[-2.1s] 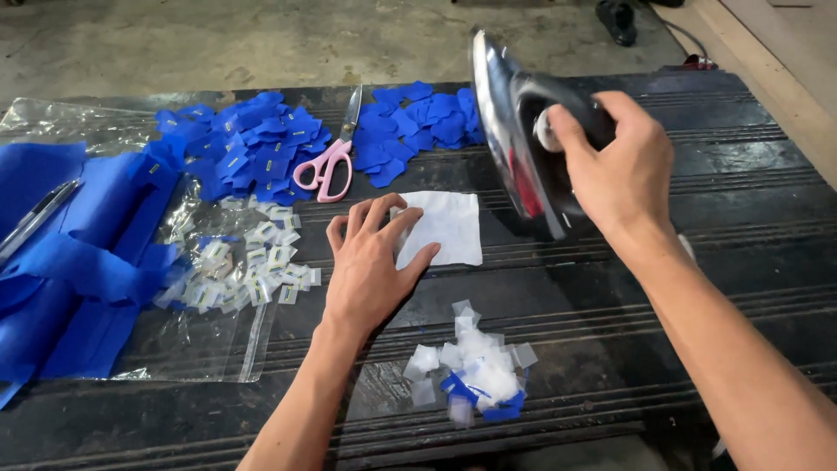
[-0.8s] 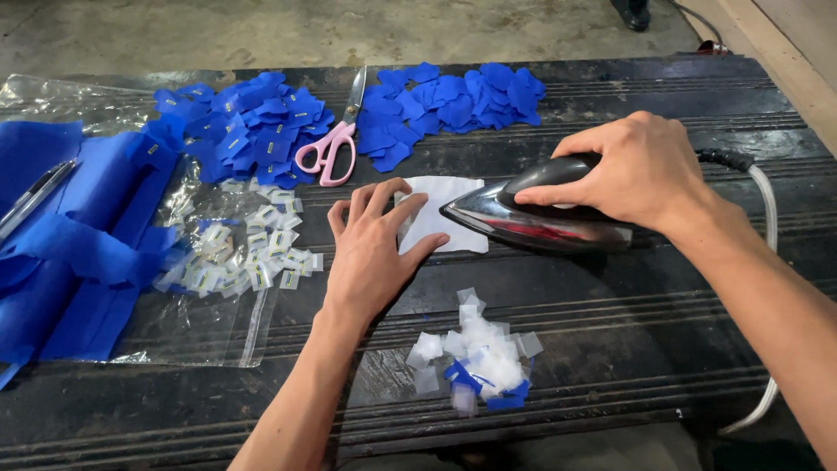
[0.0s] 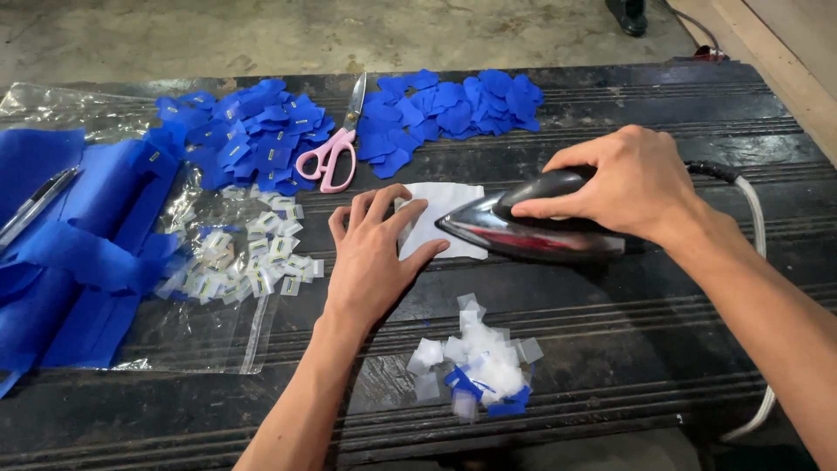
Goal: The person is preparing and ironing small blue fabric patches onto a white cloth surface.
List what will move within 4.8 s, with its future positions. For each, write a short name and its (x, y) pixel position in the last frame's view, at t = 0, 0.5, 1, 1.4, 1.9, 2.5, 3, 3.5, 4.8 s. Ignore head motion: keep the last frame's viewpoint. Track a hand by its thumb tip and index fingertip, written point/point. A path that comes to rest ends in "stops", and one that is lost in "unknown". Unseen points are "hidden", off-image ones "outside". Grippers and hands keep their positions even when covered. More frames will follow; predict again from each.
black and chrome clothes iron: (544, 220) (544, 218) (540, 220) (541, 219) (565, 180) (608, 96) (612, 100) stops
left hand: (446, 243)/(427, 210) (445, 244)/(426, 210) (445, 243)/(426, 211) (446, 244)/(427, 210) (447, 245)/(427, 211) (447, 244)/(426, 209) (445, 239)/(424, 214) (455, 262)/(439, 221) (433, 228)/(432, 232)
right hand: (521, 210)/(553, 175) (523, 203)/(556, 169) (521, 207)/(552, 171) (521, 206)/(553, 173) (561, 142)/(581, 150) (640, 90)/(641, 110) (631, 122)/(657, 151) (490, 210)/(493, 195) (470, 224)/(457, 224)

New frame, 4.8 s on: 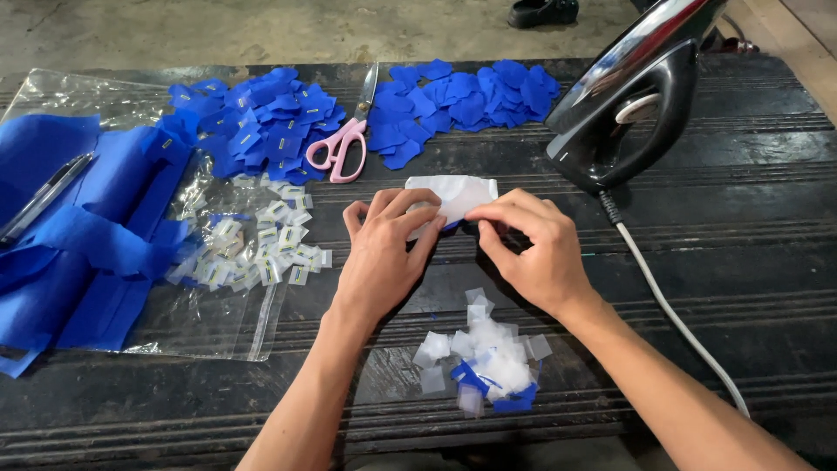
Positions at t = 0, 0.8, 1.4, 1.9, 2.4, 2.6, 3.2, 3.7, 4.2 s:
white pressing cloth: (452, 199) (452, 199) (451, 197) (418, 196) (405, 194) (400, 185) (400, 187) (392, 182) (392, 182)
left hand: (444, 222)/(442, 226) (440, 215)/(442, 222) (435, 209)/(438, 219) (418, 224)/(422, 220) (411, 211)/(404, 202) (407, 206)/(396, 194) (395, 208)/(393, 187) (446, 231)/(436, 206) (447, 234)/(439, 210)
right hand: (481, 219)/(468, 219) (481, 225)/(464, 226) (480, 229)/(465, 226) (478, 228)/(466, 227) (477, 229)/(466, 226) (477, 230)/(464, 226) (474, 219)/(469, 219) (461, 218)/(460, 204) (458, 224)/(454, 206)

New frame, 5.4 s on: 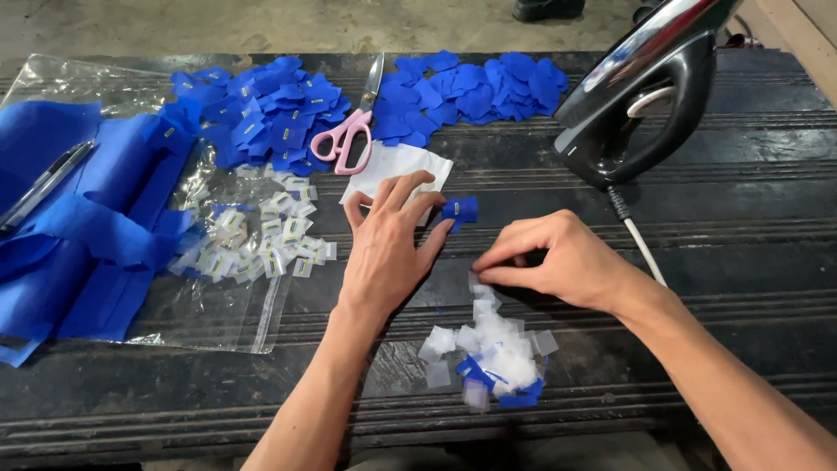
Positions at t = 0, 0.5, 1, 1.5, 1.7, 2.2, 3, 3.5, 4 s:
blue fabric patch: (459, 212) (458, 212) (454, 205) (454, 207) (454, 208) (447, 207) (442, 206) (400, 171) hidden
left hand: (448, 221)/(442, 205) (447, 222)/(445, 210) (441, 209)/(450, 195) (439, 206)/(448, 171) (441, 207)/(443, 168) (441, 209)/(438, 164) (438, 209)/(426, 163) (386, 173)/(387, 166) (281, 134)/(268, 120)
right hand: (483, 273)/(473, 271) (478, 200)/(473, 184) (455, 212)/(455, 181) (454, 215)/(456, 174) (453, 213)/(455, 181) (454, 205)/(453, 182) (452, 208)/(452, 179) (471, 190)/(460, 179) (472, 189)/(458, 182)

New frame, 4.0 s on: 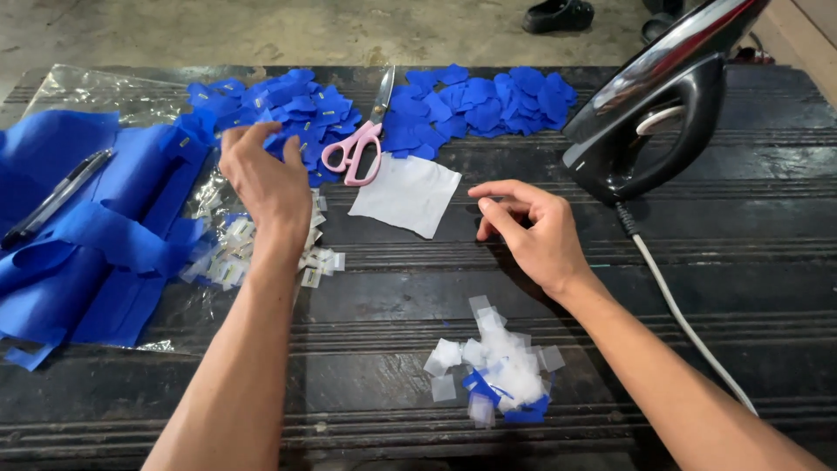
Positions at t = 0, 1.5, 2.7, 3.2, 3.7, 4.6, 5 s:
blue fabric patch: hidden (447, 175) (461, 208) (471, 231) (461, 221) stops
left hand: (294, 145)/(281, 131) (413, 202)/(411, 212) (430, 228)/(438, 183) (446, 237)/(459, 227) (444, 239)/(453, 238) (447, 242)/(454, 241) (386, 203)/(398, 180)
right hand: (481, 205)/(468, 197) (466, 199)/(460, 191) (475, 215)/(480, 213) (472, 198)/(482, 213) (476, 225)/(473, 214) stops

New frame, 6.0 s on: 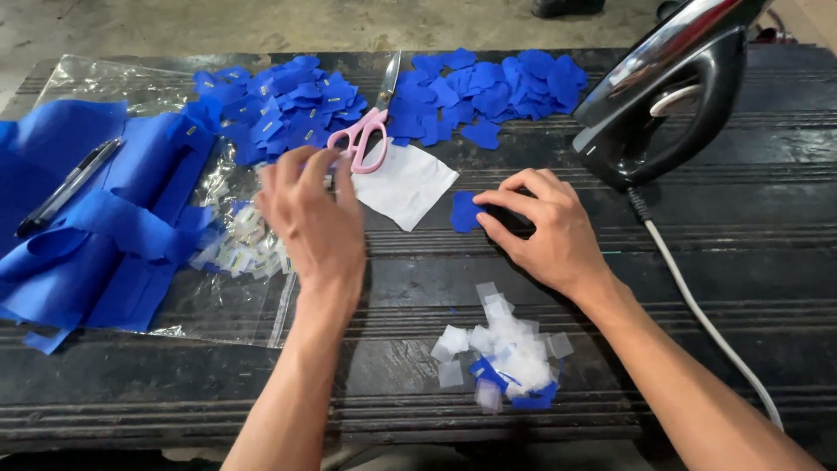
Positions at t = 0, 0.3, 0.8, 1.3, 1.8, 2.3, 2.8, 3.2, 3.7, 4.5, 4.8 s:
small translucent transfer label: (331, 179) (462, 191) (484, 199) (502, 203) (501, 198) (500, 202) (494, 201) (496, 203) (494, 202) (491, 206) (494, 200)
left hand: (342, 162)/(338, 156) (464, 197)/(456, 172) (474, 204)/(486, 190) (501, 208)/(506, 194) (503, 206)/(505, 186) (495, 207)/(493, 199) (490, 210)/(491, 204) (492, 204)/(493, 198) (489, 208)/(491, 190) (487, 211)/(486, 203) (476, 202)/(476, 191)
right hand: (479, 215)/(481, 203) (480, 215)/(481, 201) (486, 213)/(483, 186) (489, 207)/(508, 189) (497, 209)/(509, 208) (500, 205)/(509, 212) (494, 206)/(501, 210) (500, 209)/(503, 212) (496, 208)/(503, 214) (487, 213)/(498, 219) (496, 206)/(499, 203)

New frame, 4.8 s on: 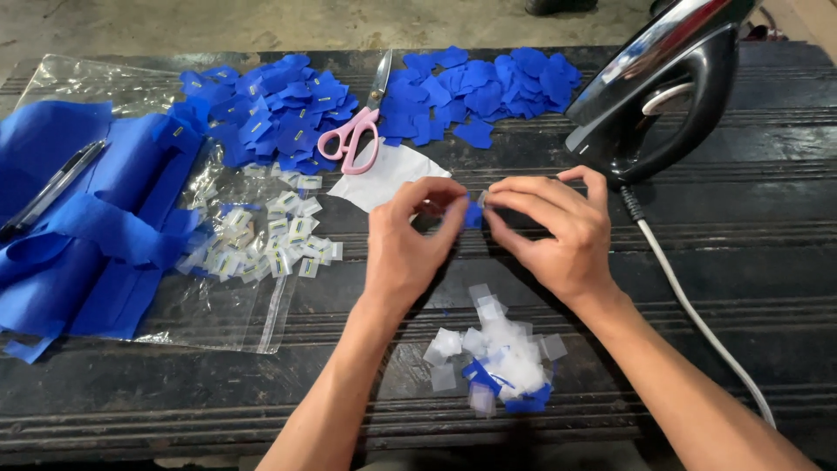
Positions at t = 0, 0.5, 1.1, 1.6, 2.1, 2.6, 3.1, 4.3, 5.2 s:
small translucent transfer label: (483, 200) (479, 200) (466, 208) stops
left hand: (465, 203)/(465, 192) (454, 226)/(459, 199) (460, 230)/(456, 206) (450, 224)/(452, 206) (450, 226)/(452, 205) (451, 226)/(453, 205) (450, 227)/(454, 207) (452, 226)/(454, 219) (453, 226)/(455, 217)
right hand: (485, 206)/(488, 204) (483, 212)/(486, 199) (473, 216)/(470, 207) (475, 216)/(471, 205) (472, 215)/(469, 191) stops

